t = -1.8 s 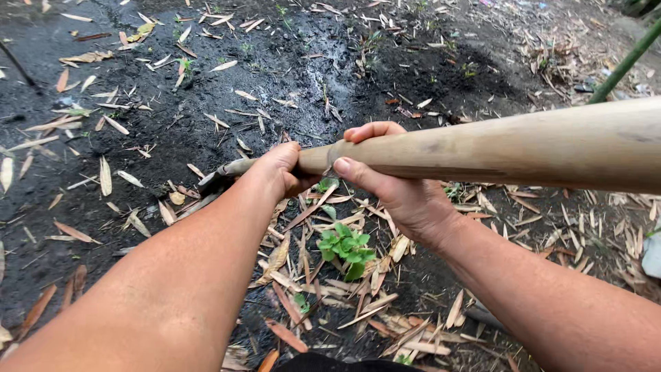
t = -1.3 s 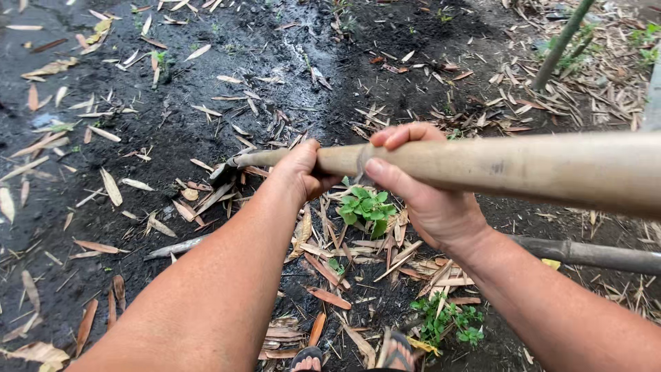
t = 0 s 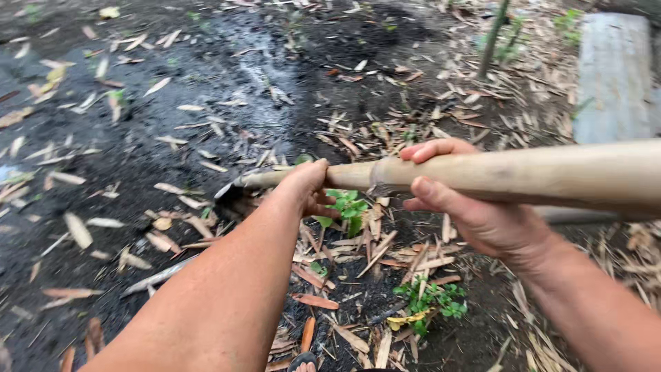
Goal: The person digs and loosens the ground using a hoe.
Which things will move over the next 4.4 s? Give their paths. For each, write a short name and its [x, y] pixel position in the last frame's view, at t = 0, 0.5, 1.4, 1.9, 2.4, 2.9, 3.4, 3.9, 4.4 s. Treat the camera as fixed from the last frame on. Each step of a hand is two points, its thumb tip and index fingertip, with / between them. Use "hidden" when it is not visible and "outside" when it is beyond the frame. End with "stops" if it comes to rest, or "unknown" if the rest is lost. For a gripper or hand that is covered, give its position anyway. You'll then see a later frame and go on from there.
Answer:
hoe with bamboo handle: [362, 176] [396, 181] [394, 186] [398, 182] [395, 141] [416, 171] [436, 202] [374, 198] [465, 213]
left hand: [326, 164]/[327, 172] [339, 165]/[306, 170] [356, 172]/[365, 178] [342, 178]/[347, 188] [341, 127]/[352, 142] [384, 157]/[390, 170] [370, 180]/[368, 185] [307, 187]/[315, 191] [379, 198]/[387, 203]
right hand: [420, 188]/[418, 160] [602, 214]/[573, 158] [534, 189]/[537, 152] [477, 173]/[475, 147] [443, 143]/[458, 109] [465, 163]/[463, 155] [580, 225]/[572, 184] [431, 218]/[430, 187] [604, 238]/[600, 201]

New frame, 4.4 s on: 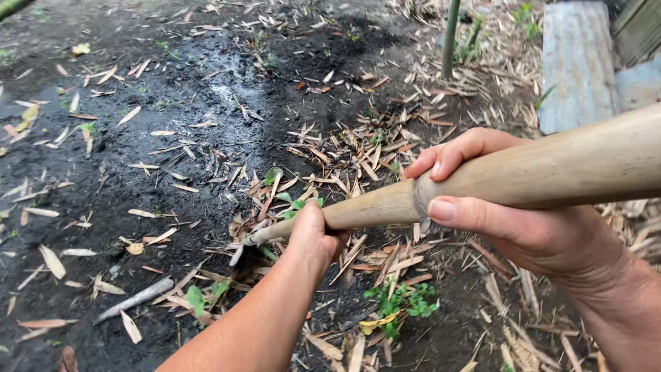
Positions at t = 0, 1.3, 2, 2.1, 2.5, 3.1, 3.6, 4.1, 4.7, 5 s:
hoe with bamboo handle: [377, 207] [361, 255] [346, 248] [357, 256] [413, 294] [374, 284] [484, 366] [345, 288] [412, 336] [427, 305]
left hand: [317, 201]/[328, 206] [325, 222]/[325, 229] [315, 209]/[323, 219] [327, 217]/[331, 226] [358, 245]/[359, 252] [321, 242]/[330, 248] [392, 281]/[393, 286] [309, 241]/[321, 250] [344, 276]/[351, 283] [357, 258]/[369, 262]
right hand: [441, 213]/[438, 178] [427, 289]/[428, 256] [370, 280]/[387, 262] [408, 295]/[421, 278] outside/[569, 344] [418, 352]/[423, 312] outside outside/[398, 330] outside [490, 370]/[501, 312]

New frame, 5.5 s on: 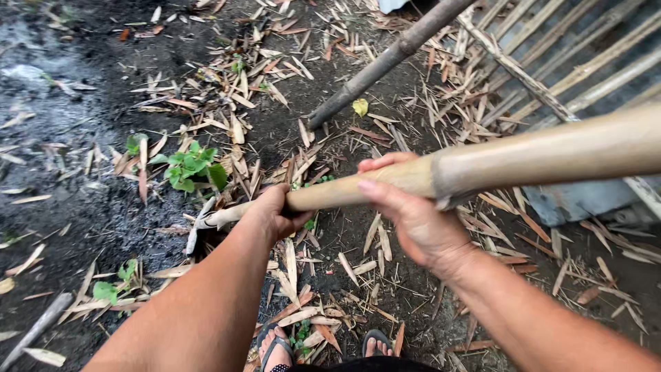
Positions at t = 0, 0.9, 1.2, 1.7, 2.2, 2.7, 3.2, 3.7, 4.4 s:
hoe with bamboo handle: [341, 192] [340, 166] [353, 186] [396, 143] [357, 170] [417, 157] [323, 160] [340, 200] [500, 236]
left hand: [288, 185]/[300, 193] [276, 166]/[284, 171] [292, 185]/[300, 192] [334, 144]/[341, 152] [304, 162]/[312, 170] [356, 161]/[369, 169] [261, 159]/[271, 164] [286, 199]/[299, 203] [397, 224]/[407, 231]
right hand: [368, 187]/[376, 168] [381, 165]/[396, 134] [394, 185]/[400, 154] [513, 111]/[552, 62] [381, 170]/[401, 133] [498, 134]/[528, 74] [356, 163]/[369, 125] [355, 205]/[355, 186] outside/[644, 233]

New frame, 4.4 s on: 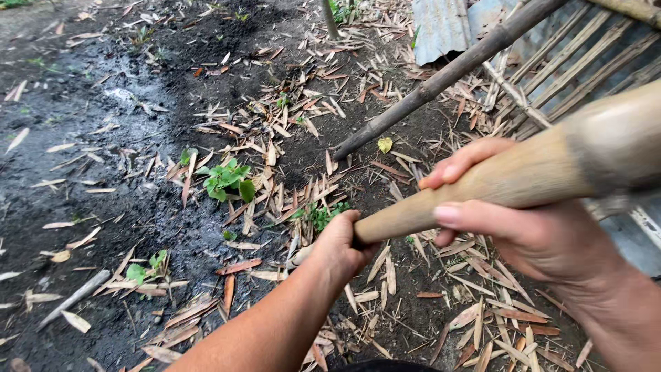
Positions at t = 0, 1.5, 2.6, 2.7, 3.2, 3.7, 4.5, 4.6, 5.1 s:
hoe with bamboo handle: [413, 212] [176, 227] [221, 225] [202, 218] [207, 225] [243, 258] [182, 237] [197, 240] [250, 271]
left hand: [355, 212]/[366, 221] [145, 230]/[121, 248] [190, 224]/[170, 249] [166, 216]/[142, 239] [187, 209]/[200, 209] [201, 252]/[211, 253] [154, 229]/[168, 230] [173, 228]/[189, 228] [217, 257]/[219, 258]
right hand: [445, 210]/[443, 172] [135, 289]/[120, 194] [218, 214]/[207, 179] [201, 229]/[191, 189] [188, 235]/[194, 213] [263, 283]/[252, 235] [147, 273]/[152, 241] [186, 258]/[190, 231] [326, 291]/[304, 237]

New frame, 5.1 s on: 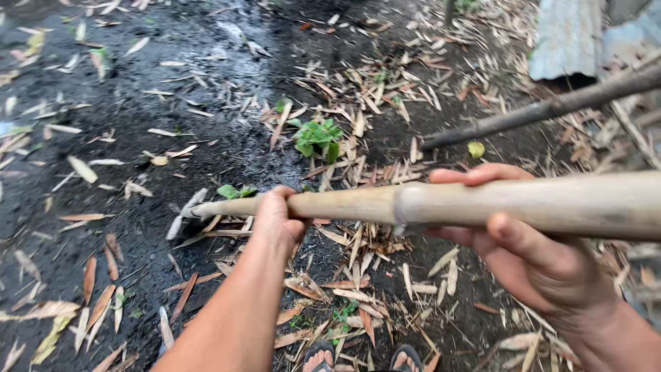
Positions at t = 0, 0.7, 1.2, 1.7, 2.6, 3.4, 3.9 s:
hoe with bamboo handle: [346, 204] [379, 203] [392, 197] [400, 174] [440, 205] [399, 193] [380, 185]
left hand: [294, 189]/[293, 191] [310, 196]/[310, 201] [322, 179]/[323, 189] [334, 168]/[340, 176] [378, 190]/[377, 198] [340, 183]/[344, 190] [326, 173]/[329, 176]
right hand: [495, 218]/[466, 172] [628, 166]/[575, 158] [656, 207]/[634, 191] [607, 130]/[598, 121] [548, 198]/[557, 168] [481, 187]/[481, 164] [459, 182]/[469, 151]

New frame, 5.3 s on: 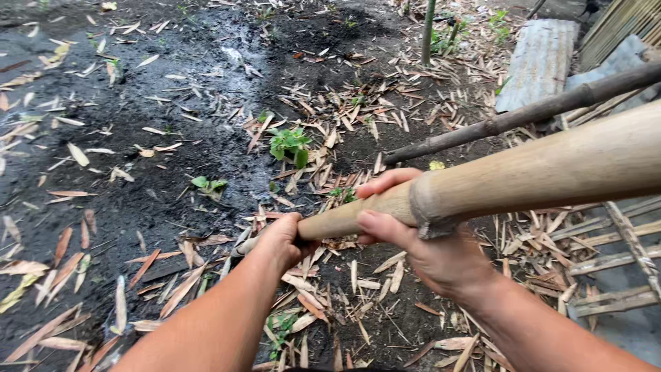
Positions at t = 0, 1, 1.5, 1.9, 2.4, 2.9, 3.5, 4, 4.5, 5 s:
hoe with bamboo handle: [351, 218] [267, 248] [327, 230] [294, 221] [347, 246] [332, 200] [353, 192] [344, 170] [323, 113] [386, 117]
left hand: [302, 216]/[310, 223] [232, 237]/[243, 248] [294, 215]/[300, 222] [265, 206]/[275, 213] [315, 228]/[321, 234] [305, 189]/[315, 201] [312, 189]/[319, 200] [297, 171]/[302, 181] [301, 114]/[304, 121] [357, 133]/[363, 144]
right hand: [363, 221]/[364, 198] [243, 282]/[254, 239] [351, 253]/[369, 195] [271, 241]/[284, 214] [371, 272]/[379, 225] [312, 208]/[327, 182] [338, 194]/[349, 170] [349, 146]/[357, 127] [305, 87]/[314, 68] [396, 73]/[405, 65]

